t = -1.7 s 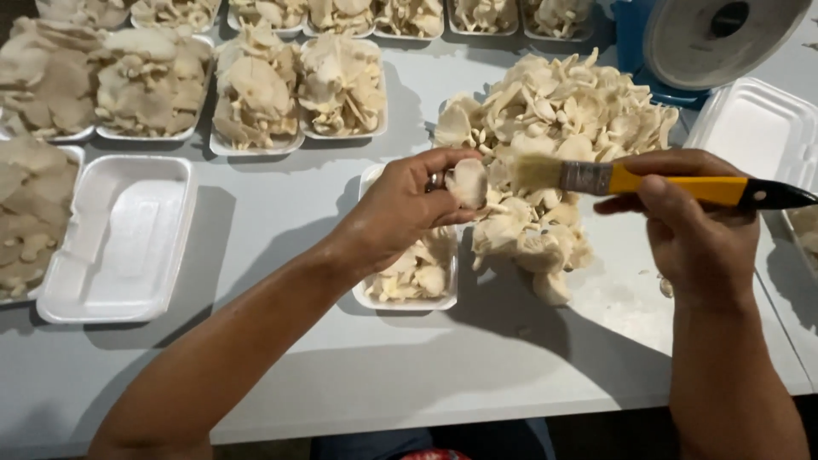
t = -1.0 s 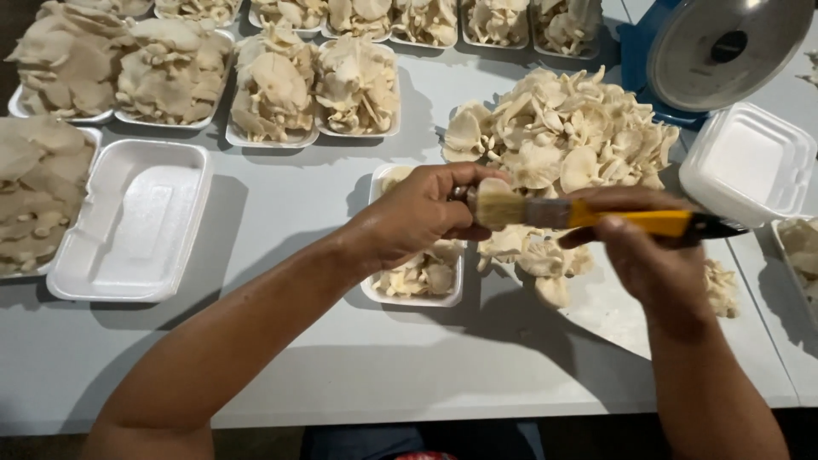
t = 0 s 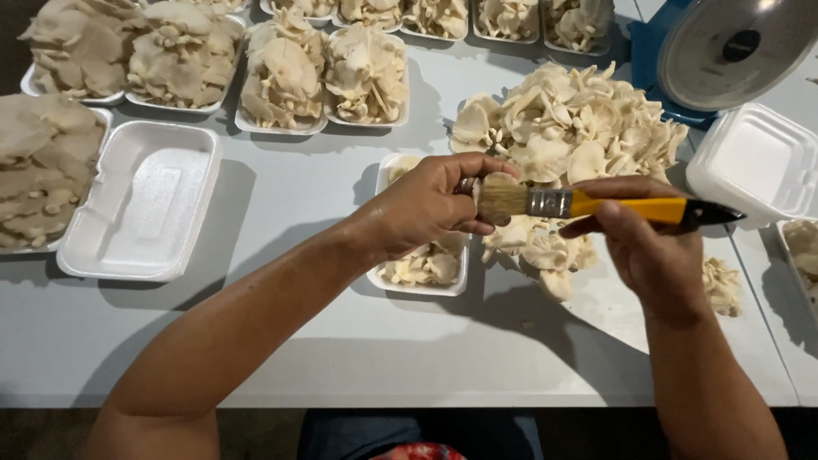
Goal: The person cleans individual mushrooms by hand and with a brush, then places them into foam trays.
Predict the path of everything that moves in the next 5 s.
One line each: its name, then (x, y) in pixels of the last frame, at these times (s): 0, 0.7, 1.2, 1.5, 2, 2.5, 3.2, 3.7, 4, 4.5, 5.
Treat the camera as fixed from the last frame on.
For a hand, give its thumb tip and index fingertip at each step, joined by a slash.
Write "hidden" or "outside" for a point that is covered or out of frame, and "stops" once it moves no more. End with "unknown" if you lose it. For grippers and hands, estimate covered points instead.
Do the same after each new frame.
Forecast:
yellow-handled paintbrush: (608, 206) (635, 188) (633, 194) (612, 203) (611, 194) (607, 195) (602, 203) (627, 194) (627, 193) (604, 207) (567, 215)
small oyster mushroom cap: (496, 193) (489, 192) (493, 186) (492, 189) (485, 191) (481, 182) (477, 168) hidden hidden hidden hidden
left hand: (488, 218)/(518, 183) (475, 205)/(496, 180) (492, 204)/(502, 185) (477, 210)/(493, 176) (483, 217)/(491, 179) (474, 201)/(488, 159) (475, 181)/(487, 168) (455, 215)/(464, 223) (463, 207)/(480, 206) (455, 162)/(471, 163) (423, 210)/(414, 228)
right hand: (604, 211)/(584, 194) (632, 187)/(622, 177) (639, 193)/(618, 176) (615, 202)/(597, 187) (619, 196)/(597, 180) (615, 201)/(597, 182) (603, 207)/(584, 186) (618, 189)/(604, 175) (618, 189)/(602, 175) (588, 210)/(573, 195) (550, 212)/(539, 204)

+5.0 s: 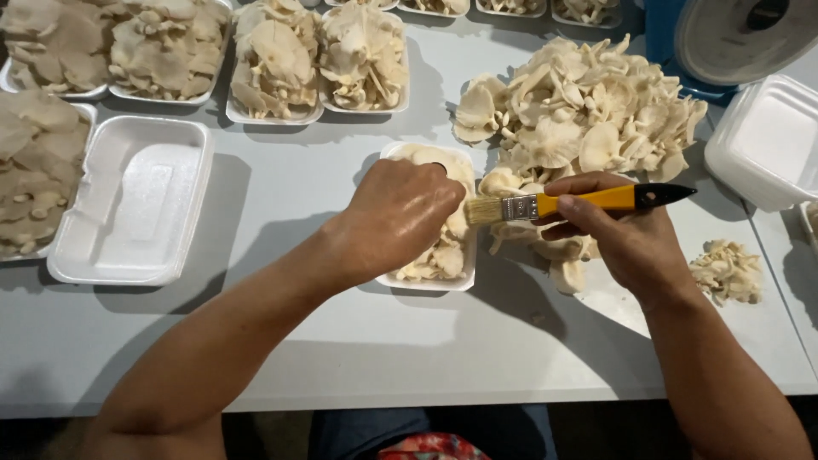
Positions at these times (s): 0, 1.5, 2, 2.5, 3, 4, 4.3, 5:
yellow-handled paintbrush: (578, 203) (608, 194) (717, 143) (812, 114) outside outside outside outside
left hand: (424, 201)/(415, 221) (468, 216)/(464, 184) (467, 215)/(472, 173) (505, 160)/(508, 134) (588, 36)/(598, 47) (657, 65)/(662, 94) (722, 141)/(713, 119) (676, 185)/(690, 155)
right hand: (560, 201)/(547, 192) (589, 193)/(578, 186) (714, 135)/(700, 127) (809, 107)/(803, 97) outside outside outside outside

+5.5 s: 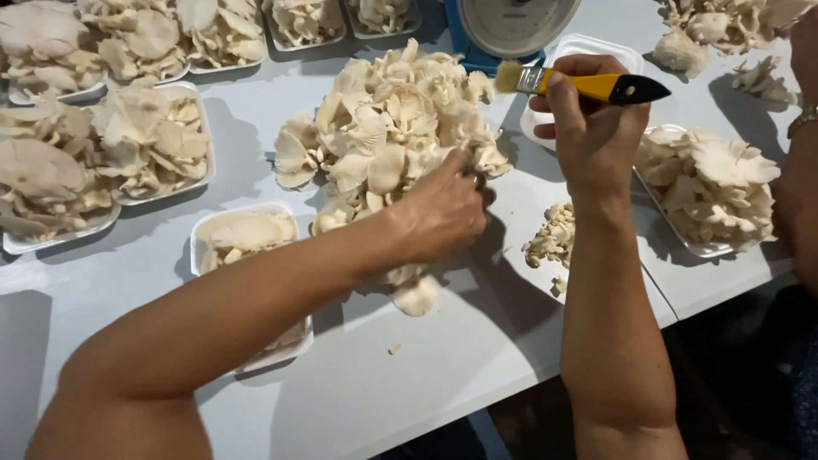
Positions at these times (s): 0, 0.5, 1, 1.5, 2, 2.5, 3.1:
yellow-handled paintbrush: (578, 86) (528, 122) (516, 137) (553, 119) (578, 122) (573, 117) (569, 115)
small oyster mushroom piece: hidden hidden hidden hidden (524, 234) (524, 234) (508, 183)
left hand: (465, 222)/(439, 236) (459, 234)/(456, 233) (462, 250)/(466, 240) (483, 87)/(494, 100) (500, 97)/(485, 119) (495, 167)/(496, 194) (487, 187)/(495, 190)
right hand: (560, 75)/(558, 66) (521, 118)/(508, 102) (500, 149)/(491, 137) (534, 126)/(528, 122) (566, 128)/(584, 148) (563, 107)/(575, 145) (558, 103)/(567, 142)

